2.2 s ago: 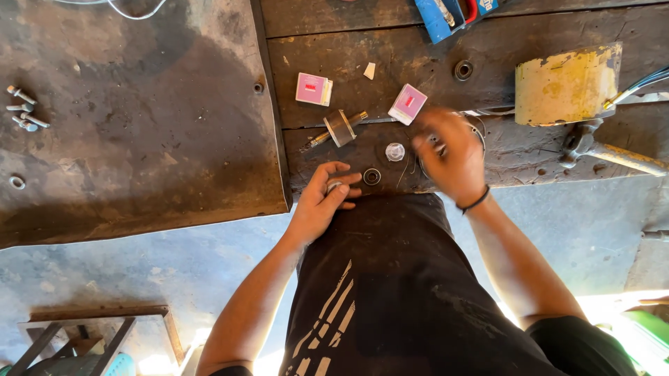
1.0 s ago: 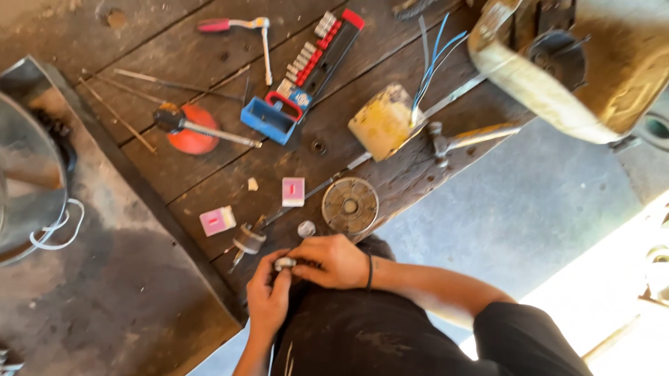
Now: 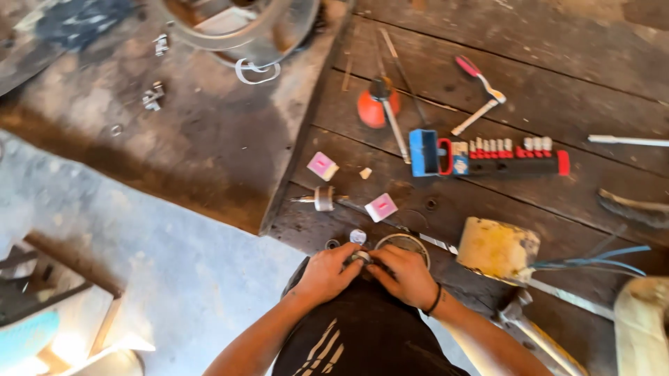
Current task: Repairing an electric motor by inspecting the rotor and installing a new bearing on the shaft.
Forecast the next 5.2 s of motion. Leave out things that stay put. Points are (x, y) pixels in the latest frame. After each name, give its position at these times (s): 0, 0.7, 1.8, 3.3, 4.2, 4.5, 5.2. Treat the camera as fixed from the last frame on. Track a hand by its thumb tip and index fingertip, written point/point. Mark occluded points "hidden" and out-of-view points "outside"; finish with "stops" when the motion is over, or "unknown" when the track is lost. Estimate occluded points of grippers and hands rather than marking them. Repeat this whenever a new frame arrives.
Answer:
shiny steel ball bearing: (361, 256) (322, 245) (245, 213) (287, 301) (279, 270) (271, 262) (271, 265)
thin metal rod: (348, 65) (348, 65) hidden (349, 275) (365, 230) (330, 177) (330, 177)
left hand: (358, 262)/(360, 250) (319, 250)/(329, 241) (243, 228)/(252, 205) (290, 315)/(299, 292) (290, 284)/(289, 262) (279, 282)/(277, 252) (279, 269)/(281, 256)
right hand: (369, 268)/(366, 256) (335, 216)/(331, 211) (299, 166)/(300, 172) (333, 284)/(328, 281) (330, 236)/(336, 248) (284, 243)/(289, 228) (271, 271)/(274, 262)

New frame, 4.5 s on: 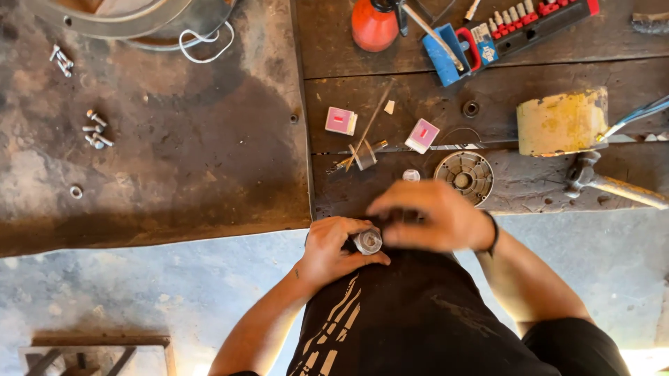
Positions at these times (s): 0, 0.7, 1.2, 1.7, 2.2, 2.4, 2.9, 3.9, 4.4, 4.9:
shiny steel ball bearing: (368, 241) (368, 245) (368, 225) (370, 215) (381, 219) (378, 217) (377, 220) (379, 244) (382, 236) (372, 236)
left hand: (388, 256)/(370, 228) (374, 244)/(372, 230) (371, 231)/(359, 222) (364, 214)/(368, 207) (380, 224)/(377, 215) (377, 223)/(377, 212) (379, 223)/(373, 216) (389, 264)/(386, 232) (394, 252)/(383, 223) (386, 250)/(379, 231)
right hand: (382, 215)/(376, 197) (377, 251)/(375, 240) (381, 230)/(383, 227) (397, 204)/(405, 205) (386, 226)/(389, 219) (390, 219)/(392, 212) (390, 225)/(396, 221) (390, 242)/(389, 238) (393, 243)/(389, 244) (391, 258)/(389, 259)

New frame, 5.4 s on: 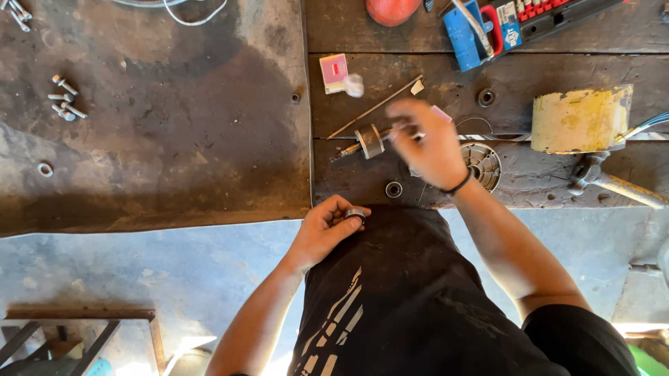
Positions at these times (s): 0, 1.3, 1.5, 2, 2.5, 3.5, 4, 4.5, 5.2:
shiny steel ball bearing: (354, 216) (435, 223) (435, 223) (431, 245) (411, 261) (419, 262) (425, 263) (421, 269) (415, 276)
motor rotor with shaft: (370, 141) (476, 225) (474, 229) (473, 248) (462, 275) (453, 311) (465, 289) (489, 314) (461, 302)
left hand: (357, 219)/(359, 212) (443, 241)/(442, 206) (443, 242)/(440, 210) (441, 260)/(444, 230) (437, 284)/(455, 220) (456, 329)/(514, 280) (411, 230)/(470, 216) (453, 344)/(517, 280) (409, 300)/(492, 265)
right hand: (388, 134)/(392, 108) (485, 259)/(485, 197) (475, 264)/(484, 202) (459, 290)/(483, 221) (449, 314)/(484, 251) (432, 281)/(408, 265) (485, 362)/(439, 294) (467, 335)/(440, 319) (456, 343)/(435, 325)

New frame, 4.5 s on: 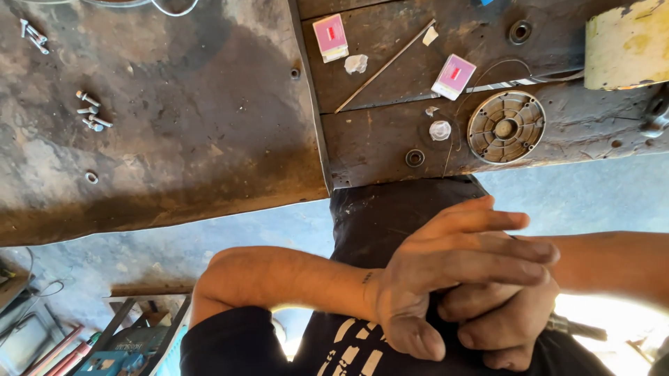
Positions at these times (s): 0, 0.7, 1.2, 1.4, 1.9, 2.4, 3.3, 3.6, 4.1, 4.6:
shiny steel ball bearing: (412, 262) (405, 271) (427, 261) (436, 257) (458, 247) (456, 243) (377, 187) hidden hidden hidden
motor rotor with shaft: (497, 308) (461, 296) (463, 306) (477, 302) (510, 231) (485, 215) (389, 213) (375, 198) (380, 188) (376, 182)
left hand: (444, 348)/(528, 270) (386, 303)/(491, 257) (429, 344)/(507, 256) (433, 371)/(497, 286) (432, 294)/(481, 212) (484, 261)/(506, 220) (384, 211)/(390, 208) (376, 210)/(381, 207) (371, 209)/(377, 206) (370, 210)/(372, 200)
right hand: (470, 332)/(443, 312) (454, 342)/(434, 320) (469, 331)/(452, 314) (504, 306)/(484, 287) (531, 229)/(485, 215) (513, 193)/(484, 173) (373, 220)/(374, 190) (365, 207)/(364, 178) (363, 198)/(371, 167) (365, 190)/(369, 161)

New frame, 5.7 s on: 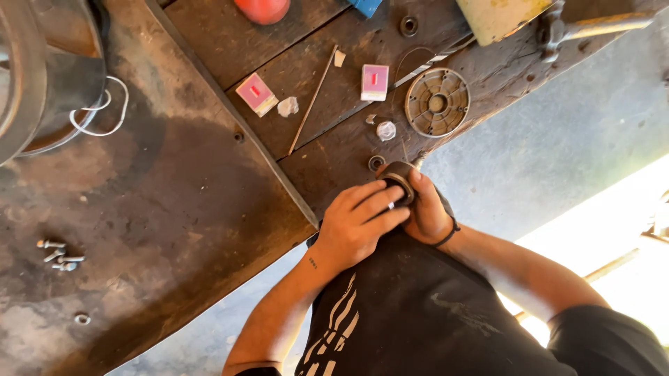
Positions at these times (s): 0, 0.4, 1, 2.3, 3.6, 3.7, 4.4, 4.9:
shiny steel ball bearing: (391, 204) (423, 178) hidden hidden hidden hidden hidden hidden
dark worn ball bearing: (376, 163) (376, 163) (376, 163) (376, 163) (428, 130) (486, 100) (373, 131) (367, 133)
motor rotor with shaft: (398, 183) (450, 158) (503, 104) (530, 69) (516, 75) stops
left hand: (398, 215)/(408, 205) (440, 180)/(429, 158) (458, 136)/(454, 124) (454, 114)/(452, 80) (437, 139)/(435, 117) (489, 114)/(482, 87) (382, 133)/(374, 111) (409, 133)/(396, 118)
right hand: (417, 173)/(383, 176) (458, 159)/(431, 138) (499, 127)/(494, 85) (512, 89)/(535, 41) (505, 97)/(516, 51) (505, 96)/(515, 53) (508, 94)/(519, 50) (542, 102)/(547, 70)

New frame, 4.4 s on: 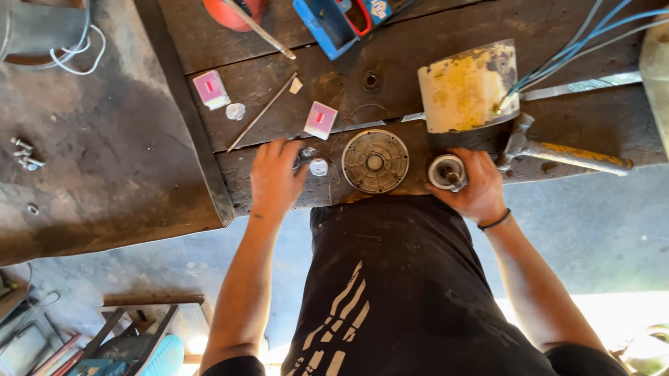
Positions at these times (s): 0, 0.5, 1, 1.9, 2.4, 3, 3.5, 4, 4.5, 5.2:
shiny steel ball bearing: (319, 167) (319, 169) (285, 211) (257, 216) (284, 228) (297, 211) (288, 215) (282, 217) (288, 223) (272, 216)
dark worn ball bearing: (297, 164) (290, 163) (283, 163) stops
thin metal rod: (261, 112) (261, 112) (261, 112) (301, 227) (324, 233) (288, 263) (246, 128) (235, 130) stops
left hand: (305, 169)/(302, 147) (324, 180)/(315, 163) (270, 207)/(298, 199) (230, 212)/(265, 206) (262, 217)/(295, 218) (280, 207)/(311, 209) (266, 217)/(291, 202) (270, 210)/(297, 205) (286, 202)/(308, 203) (251, 214)/(263, 202)
right hand: (426, 185)/(450, 150) (450, 206)/(468, 180) (296, 174)/(289, 163) (318, 235)/(310, 228) (346, 236)/(351, 240) (315, 258)/(318, 258) (294, 173)/(281, 162) (271, 231)/(270, 220) (267, 239)/(280, 233) (285, 222)/(285, 212)

